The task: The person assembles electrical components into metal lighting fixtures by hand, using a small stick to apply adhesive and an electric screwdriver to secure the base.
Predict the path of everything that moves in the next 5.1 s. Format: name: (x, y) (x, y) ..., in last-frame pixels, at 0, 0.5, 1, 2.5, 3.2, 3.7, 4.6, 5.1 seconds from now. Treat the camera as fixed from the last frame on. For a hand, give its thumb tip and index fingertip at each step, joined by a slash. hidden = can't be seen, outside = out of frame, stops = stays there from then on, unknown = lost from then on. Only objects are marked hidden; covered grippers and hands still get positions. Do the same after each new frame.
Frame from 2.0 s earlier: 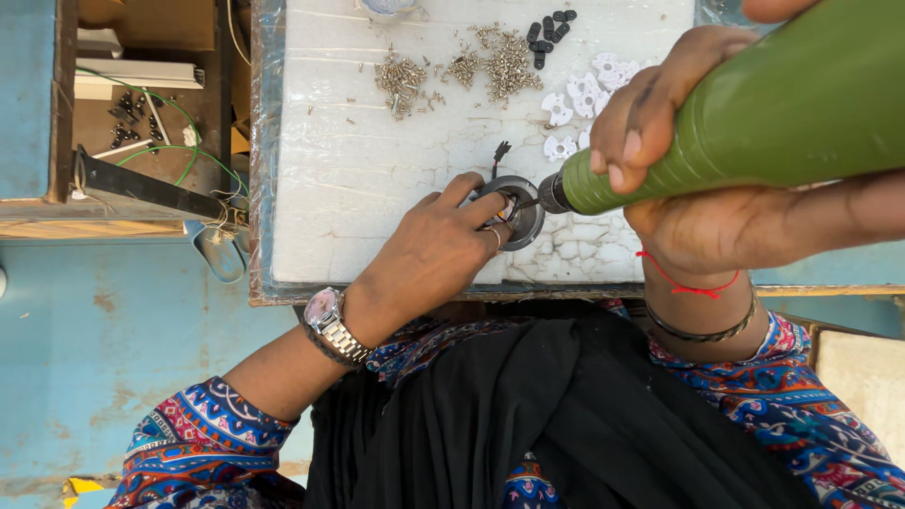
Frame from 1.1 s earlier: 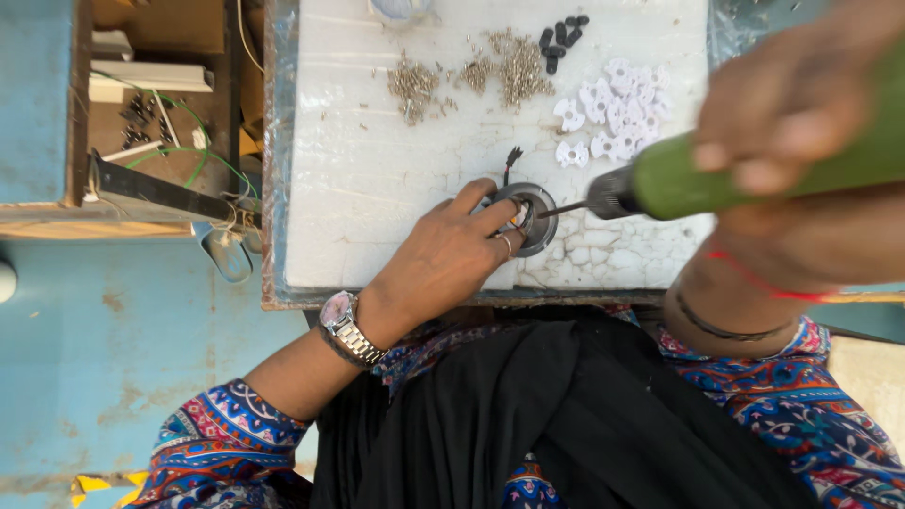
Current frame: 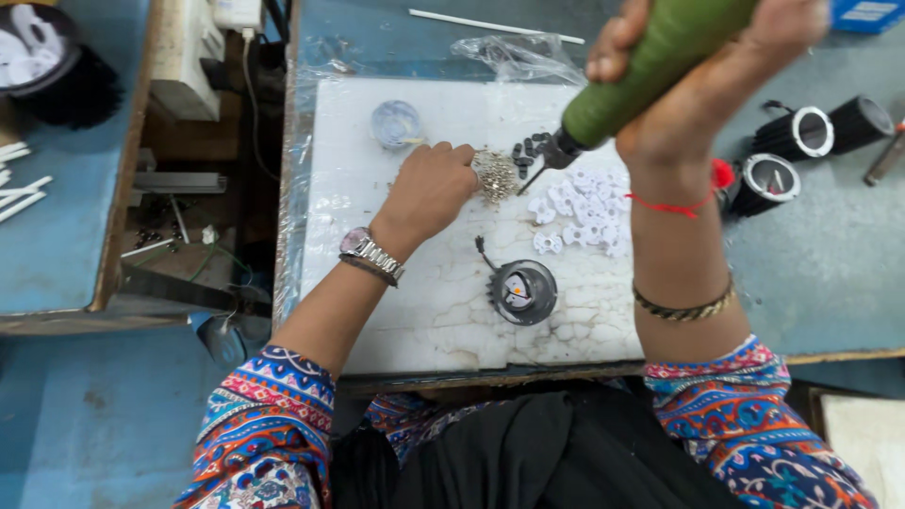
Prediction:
green electric screwdriver: (651, 59) (650, 45) outside outside outside (764, 3) (745, 125) (737, 200)
small silver screw: hidden hidden (480, 231) (487, 244) (498, 249) (495, 251) (569, 237) (568, 274)
left hand: (468, 188)/(460, 193) (496, 199)/(489, 193) (498, 240)/(486, 234) (502, 250)/(489, 241) (511, 249)/(498, 239) (513, 254)/(504, 240) (522, 316)/(541, 242) (533, 314)/(531, 258)
right hand: (801, 6)/(665, 32) outside/(641, 33) outside (839, 10)/outside (899, 15)/outside (885, 15)/outside outside/(828, 72) (886, 193)/(794, 164)

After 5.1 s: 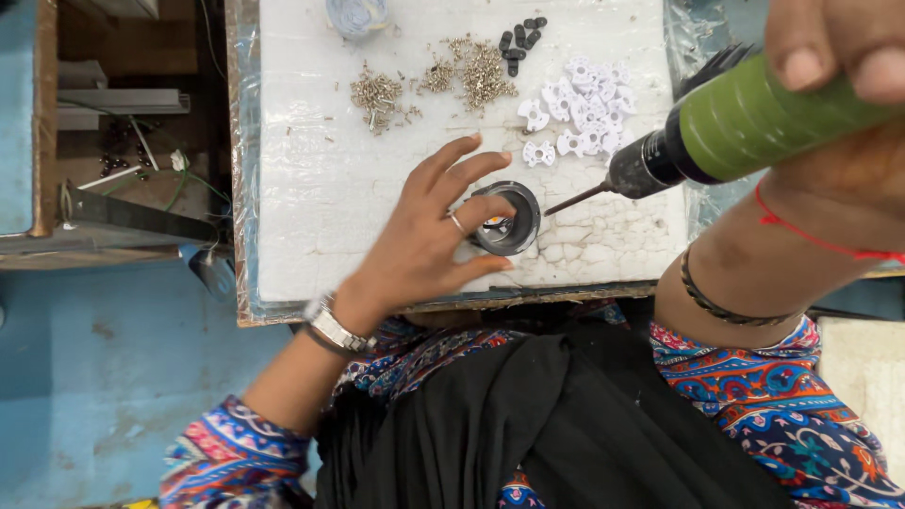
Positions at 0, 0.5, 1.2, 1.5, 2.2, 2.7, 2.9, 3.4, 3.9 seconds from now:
green electric screwdriver: (764, 113) (737, 155) (753, 159) (760, 162) (751, 162) (751, 204) (747, 204) (739, 134) (718, 116)
black finned metal light housing with wire: (503, 218) (521, 223) (513, 237) (512, 237) (513, 236) (512, 239) (512, 238) (533, 210) (524, 225)
left hand: (506, 262)/(502, 197) (509, 279)/(515, 251) (481, 270)/(488, 248) (477, 274)/(482, 252) (481, 267)/(477, 255) (479, 276)/(477, 257) (479, 277)/(479, 254) (572, 283)/(507, 162) (526, 265)/(514, 187)
right hand: outside/(850, 59) outside/(843, 113) (889, 134)/(777, 159) outside/(746, 157) outside/(765, 92) outside/(752, 169) (866, 201)/(736, 186) (835, 152)/(794, 131) (894, 137)/(716, 104)

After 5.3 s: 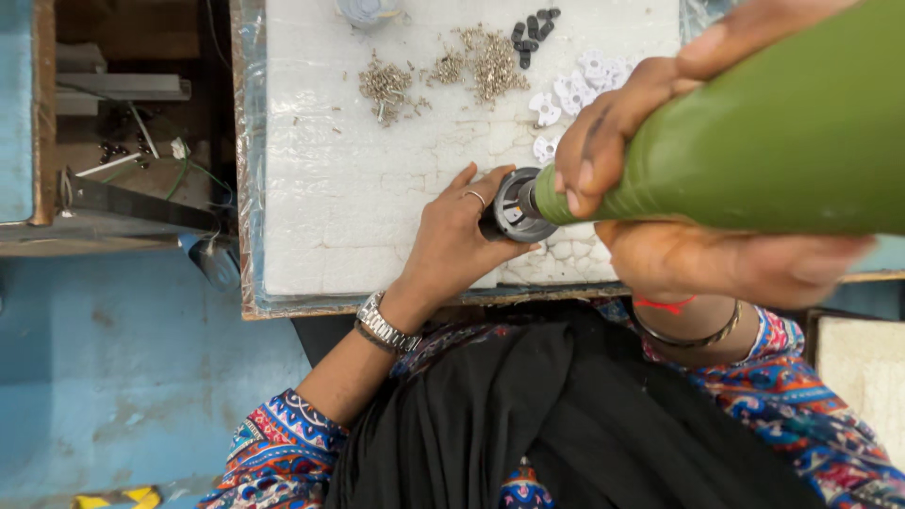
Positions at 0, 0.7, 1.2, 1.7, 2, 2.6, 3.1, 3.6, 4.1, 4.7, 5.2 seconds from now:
green electric screwdriver: (721, 148) outside stops
black finned metal light housing with wire: (520, 206) (488, 180) (496, 223) (510, 225) (507, 222) (526, 226) (607, 227) (593, 250) (587, 241) (574, 229) (586, 237)
left hand: (536, 243)/(516, 168) (501, 182)/(453, 91) (483, 266)/(477, 175) (522, 267)/(525, 194) (523, 260)/(511, 185) (527, 259)/(528, 172) (639, 272)/(609, 149) (628, 255)/(614, 181) (607, 269)/(596, 191) (597, 251)/(581, 176) (608, 257)/(602, 185)
right hand: outside/(683, 64) (543, 234)/(571, 132) (490, 260)/(500, 167) (515, 217)/(509, 180) (524, 213)/(521, 186) (551, 201)/(553, 196) (599, 233)/(585, 176) (584, 196)/(551, 187) (639, 190)/(627, 180) (583, 237)/(599, 210) (594, 241)/(594, 218)

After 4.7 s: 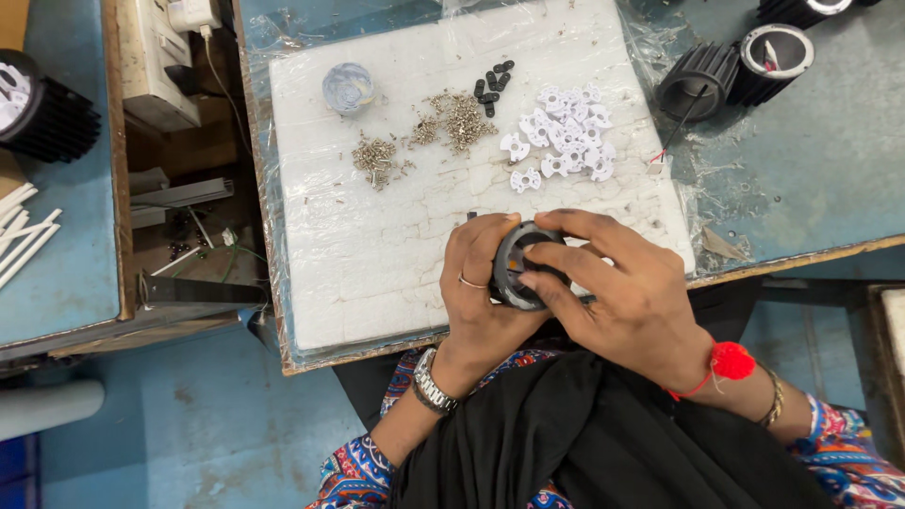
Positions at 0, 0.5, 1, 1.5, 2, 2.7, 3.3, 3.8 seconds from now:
black finned metal light housing with wire: (526, 266) (542, 269) (546, 267) (553, 265) (586, 261) (624, 359) (560, 324) (536, 330)
left hand: (563, 278)/(514, 220) (577, 281)/(536, 223) (571, 268)/(546, 228) (571, 267)/(559, 220) (580, 291)/(586, 209) (587, 406)/(607, 318) (513, 366)/(511, 298) (479, 328)/(484, 308)
right hand: (536, 271)/(538, 247) (552, 271)/(541, 253) (553, 260)/(552, 247) (547, 250)/(561, 249) (558, 302)/(584, 214) (608, 404)/(612, 325) (541, 373)/(578, 274) (521, 367)/(547, 282)

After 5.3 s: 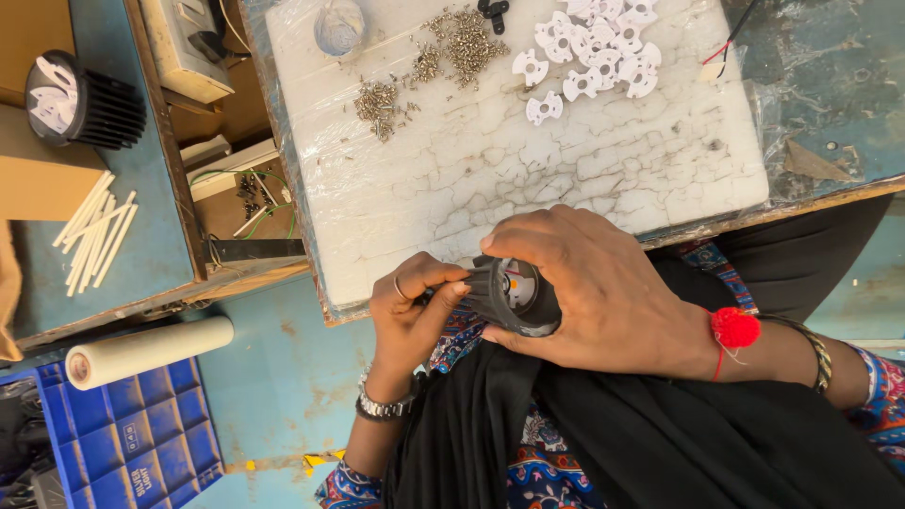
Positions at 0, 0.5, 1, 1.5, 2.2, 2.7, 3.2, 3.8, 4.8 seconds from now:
black finned metal light housing with wire: (511, 293) (503, 279) (522, 228) (512, 234) (513, 234) (510, 231) (517, 230) (522, 221) (523, 219)
left hand: (467, 286)/(465, 274) (446, 261)/(468, 266) (452, 233)/(437, 203) (493, 281)/(507, 234) (487, 254)/(487, 237) (490, 265)/(472, 254) (496, 276)/(502, 236) (506, 279)/(510, 229) (503, 272)/(497, 237)
right hand: (489, 335)/(494, 242) (489, 352)/(512, 255) (497, 278)/(522, 212) (512, 276)/(518, 209) (519, 282)/(521, 221) (540, 260)/(525, 205) (570, 240)/(508, 229) (567, 192)/(531, 205) (571, 214)/(514, 219)

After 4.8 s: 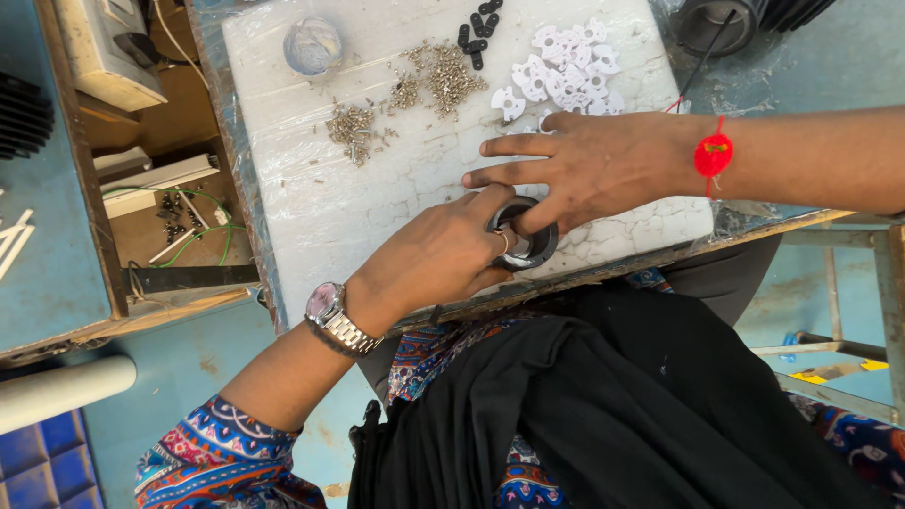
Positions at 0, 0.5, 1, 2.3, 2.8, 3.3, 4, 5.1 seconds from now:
black finned metal light housing with wire: (522, 233) (544, 245) (546, 243) (569, 240) (559, 250) (530, 214) (516, 223) (531, 217)
left hand: (503, 285)/(496, 250) (506, 262)/(526, 241) (512, 270)/(527, 245) (508, 245)/(512, 223) (493, 238)/(501, 230) (487, 258)/(495, 163) (560, 247)/(495, 192) (551, 223)/(529, 189)
right hand: (565, 229)/(511, 234) (589, 251)/(540, 232) (591, 252)/(539, 240) (559, 288)/(597, 234) (556, 303)/(569, 210) (528, 271)/(556, 187) (553, 253)/(526, 205) (564, 246)/(548, 215)

